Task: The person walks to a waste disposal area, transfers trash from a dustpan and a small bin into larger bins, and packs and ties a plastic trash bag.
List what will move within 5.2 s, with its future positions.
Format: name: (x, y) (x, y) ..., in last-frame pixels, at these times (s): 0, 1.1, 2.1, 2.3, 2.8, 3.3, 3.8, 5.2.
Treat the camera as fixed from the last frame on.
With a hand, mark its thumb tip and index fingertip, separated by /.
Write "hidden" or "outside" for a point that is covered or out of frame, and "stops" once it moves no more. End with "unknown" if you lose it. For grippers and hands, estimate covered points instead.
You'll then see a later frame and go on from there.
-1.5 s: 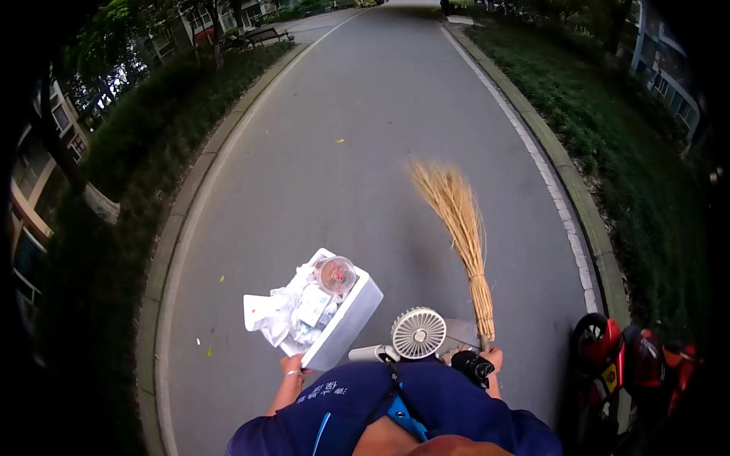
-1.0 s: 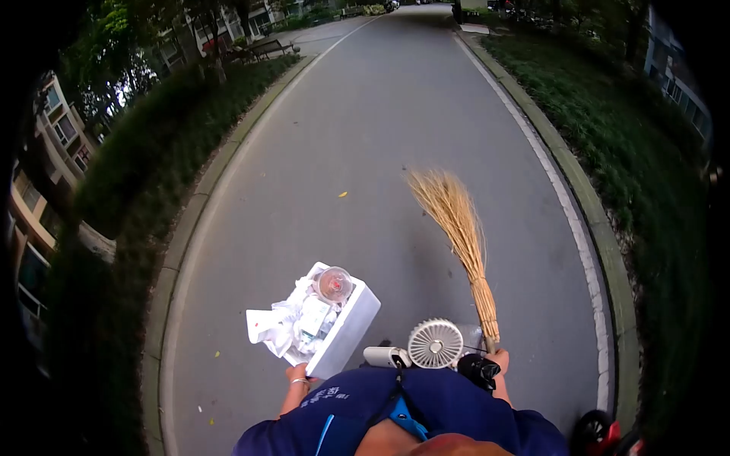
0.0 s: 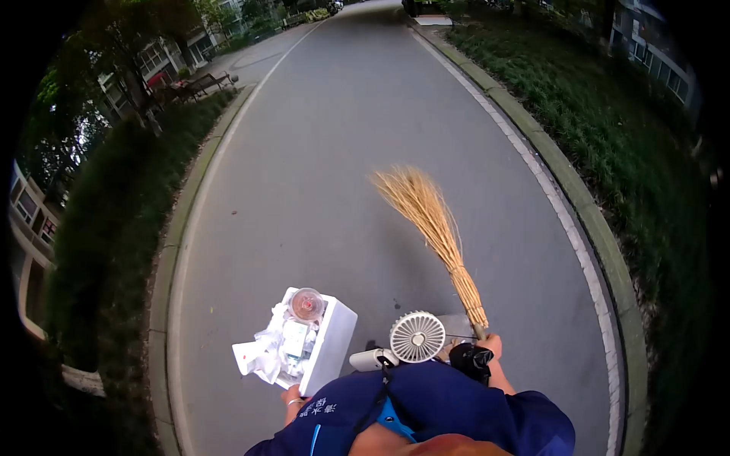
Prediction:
white foam box filled with trash: (305, 340) (301, 319) (352, 455) (314, 380) (306, 284) (323, 205) (312, 144) (438, 95)
straw broom: (453, 261) (441, 241) (510, 367) (454, 313) (428, 213) (433, 138) (409, 109) (493, 76)
metal dustpan with red handle: (455, 329) (446, 312) (505, 429) (447, 375) (452, 276) (448, 185) (411, 136) (496, 91)
black plastic trash bag: (470, 360) (462, 344) (515, 449) (462, 399) (457, 296) (465, 206) (427, 149) (506, 98)
left hand: (303, 386)/(299, 386) (293, 363)/(291, 365) outside (307, 414)/(307, 414) (298, 323)/(297, 327) (314, 235)/(313, 243) (302, 156)/(300, 165) (438, 99)/(434, 104)
right hand: (477, 343)/(485, 340) (467, 327)/(476, 324) (524, 439)/(529, 435) (471, 389)/(479, 387) (463, 286)/(468, 285) (462, 192)/(473, 196) (432, 138)/(439, 140) (507, 93)/(511, 95)

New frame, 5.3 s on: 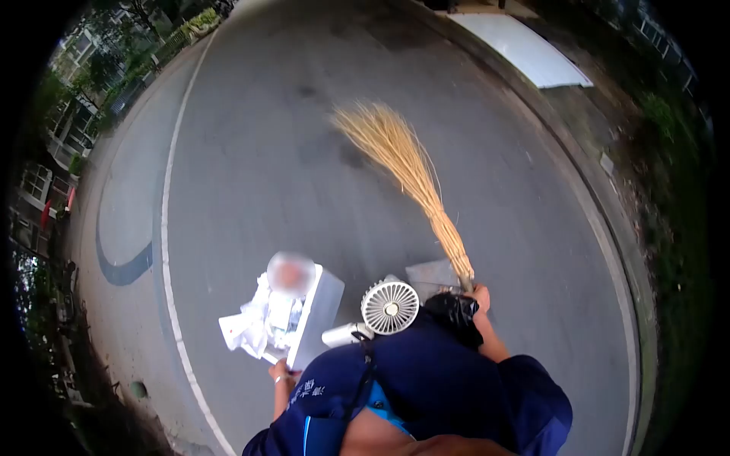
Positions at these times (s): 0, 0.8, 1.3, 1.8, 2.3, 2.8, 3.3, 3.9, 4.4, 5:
white foam box filled with trash: (292, 313) (268, 207) (258, 174) (253, 130) (262, 106) (264, 83) (277, 53) (286, 55) (299, 33) (318, 14)
straw broom: (433, 210) (401, 132) (378, 119) (369, 86) (358, 74) (353, 53) (353, 40) (351, 30) (364, 19) (376, 19)
metal dustpan with red handle: (432, 279) (397, 189) (386, 165) (363, 120) (353, 103) (346, 75) (342, 60) (346, 46) (349, 33) (367, 27)
black plastic trash bag: (452, 312) (428, 240) (414, 217) (389, 178) (372, 153) (362, 123) (356, 102) (351, 86) (354, 71) (357, 65)
left hand: (285, 359)/(283, 362) (256, 257)/(255, 263) (243, 216)/(242, 225) (237, 167)/(236, 176) (242, 138)/(241, 145) (245, 111)/(245, 116) (258, 74)/(256, 78) (264, 74)/(262, 78) (278, 47)/(277, 50) (301, 22)/(299, 26)
right hand: (462, 294)/(472, 292) (426, 202)/(436, 200) (401, 170)/(413, 172) (379, 128)/(390, 130) (364, 106)/(374, 109) (353, 80)/(363, 83) (349, 61)/(360, 65) (345, 48)/(355, 52) (350, 35)/(359, 40) (356, 31)/(363, 33)

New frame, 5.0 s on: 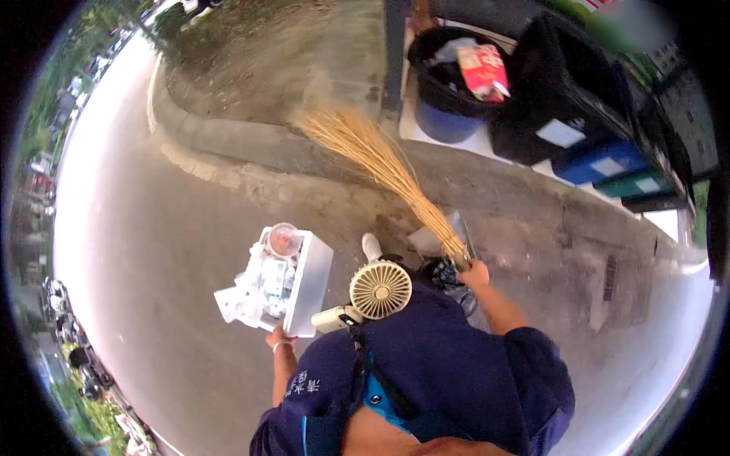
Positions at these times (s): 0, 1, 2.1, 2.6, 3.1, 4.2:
white foam box filled with trash: (285, 282) (325, 190) (304, 184) stops
straw broom: (414, 197) (463, 238) (408, 231) (389, 192) (365, 196) (467, 339)
metal dustpan with red handle: (437, 238) (445, 228) (461, 225) (453, 230) (339, 290) (281, 298)
black plastic trash bag: (453, 288) (461, 273) (425, 293) stops
left hand: (280, 322)/(280, 325) (316, 213)/(321, 218) (324, 249)/(324, 246) (439, 320)/(449, 310) (324, 326)/(327, 320) (247, 300)/(246, 300)
right hand: (459, 276)/(467, 267) (496, 302)/(501, 293) (455, 278)/(457, 271) (435, 267)/(444, 245) (375, 334)/(386, 318) (431, 441)/(438, 437)

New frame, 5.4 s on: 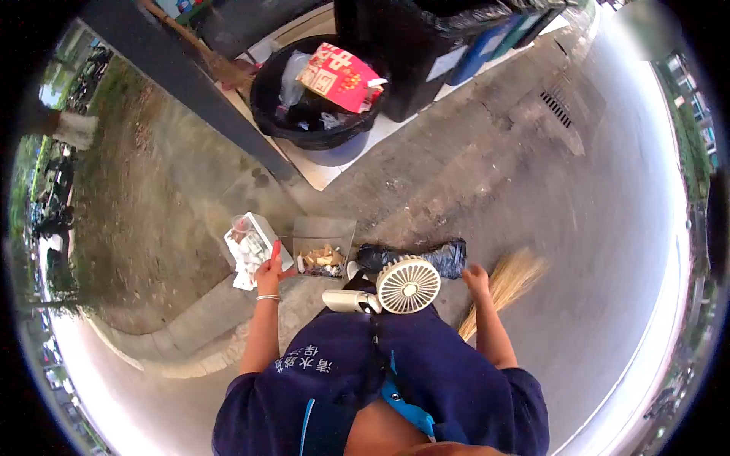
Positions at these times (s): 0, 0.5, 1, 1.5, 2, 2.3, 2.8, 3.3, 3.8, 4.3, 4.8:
metal dustpan with red handle: (323, 249) (296, 243) (290, 173) (307, 103) (323, 110) (318, 112) (303, 138) (316, 123) (298, 247) (325, 337) (313, 319)
red printed paper bag: (340, 78) (342, 82) (372, 57) (487, 114) (477, 129) (479, 127) (490, 125) (472, 125) (453, 141) (435, 176) (443, 190)
left hand: (277, 257)/(279, 264) (262, 281)/(262, 286) (156, 219)/(157, 220) (122, 56)/(119, 59) (257, 89)/(271, 107) (291, 48)/(285, 73) (276, 72)/(274, 96) (272, 112)/(282, 132) (197, 345)/(201, 341) (341, 347)/(333, 349) (340, 357)/(328, 355)
right hand: (461, 270)/(467, 267) (361, 116)/(373, 114) (442, 81)/(439, 75) (507, 145)/(502, 143) (508, 158)/(505, 155) (503, 162)/(499, 159) (507, 161)/(505, 159) (498, 148)/(498, 148) (487, 135)/(483, 133) (486, 142)/(479, 139) (496, 184)/(493, 178)

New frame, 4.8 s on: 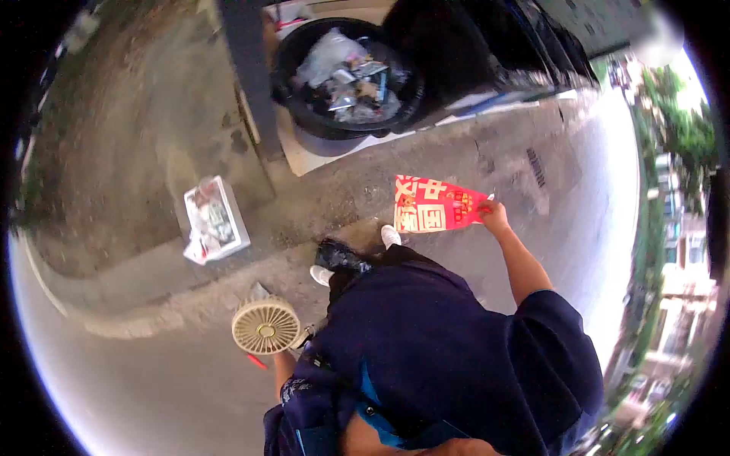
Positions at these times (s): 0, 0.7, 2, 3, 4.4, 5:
metal dustpan with red handle: (260, 299) hidden hidden hidden (315, 183) (315, 183)
red printed paper bag: (438, 204) (476, 282) (345, 85) (335, 108) (340, 134) (364, 91)
left hand: (283, 344)/(270, 339) (298, 246)/(296, 240) (293, 124)/(284, 126) (315, 87)/(305, 102) (285, 176)/(302, 175) (341, 79)/(311, 65)
right hand: (480, 211)/(479, 205) (488, 289)/(486, 286) (415, 78)/(406, 61) (384, 107)/(382, 104) (373, 94)/(354, 94) (367, 81)/(358, 81)

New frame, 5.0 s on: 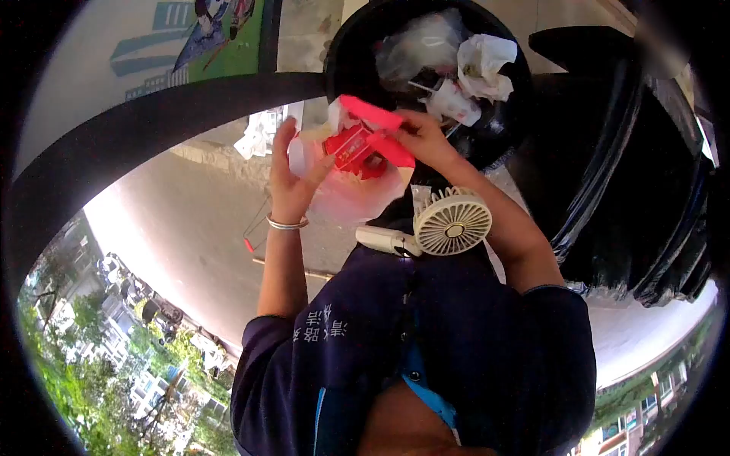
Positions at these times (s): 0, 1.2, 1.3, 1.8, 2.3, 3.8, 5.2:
red printed paper bag: (356, 162) (349, 137) (332, 136) (324, 148) (342, 154) (343, 197) (326, 204)
white drink cup in thin plastic bag: (453, 103) (453, 103) (453, 103) (437, 103) (409, 74) (386, 99) (353, 126)
left hand: (320, 155)/(297, 123) (302, 126)/(307, 106) (283, 125)/(289, 106) (277, 112)/(273, 128) (380, 95)/(370, 71) (377, 107)/(357, 100) (322, 133)/(321, 123)
right hand: (387, 132)/(384, 121) (335, 162)/(328, 153) (322, 167)/(314, 162) (419, 96)/(419, 77) (423, 70)/(433, 70) (393, 126)/(402, 105) (457, 119)/(464, 115)

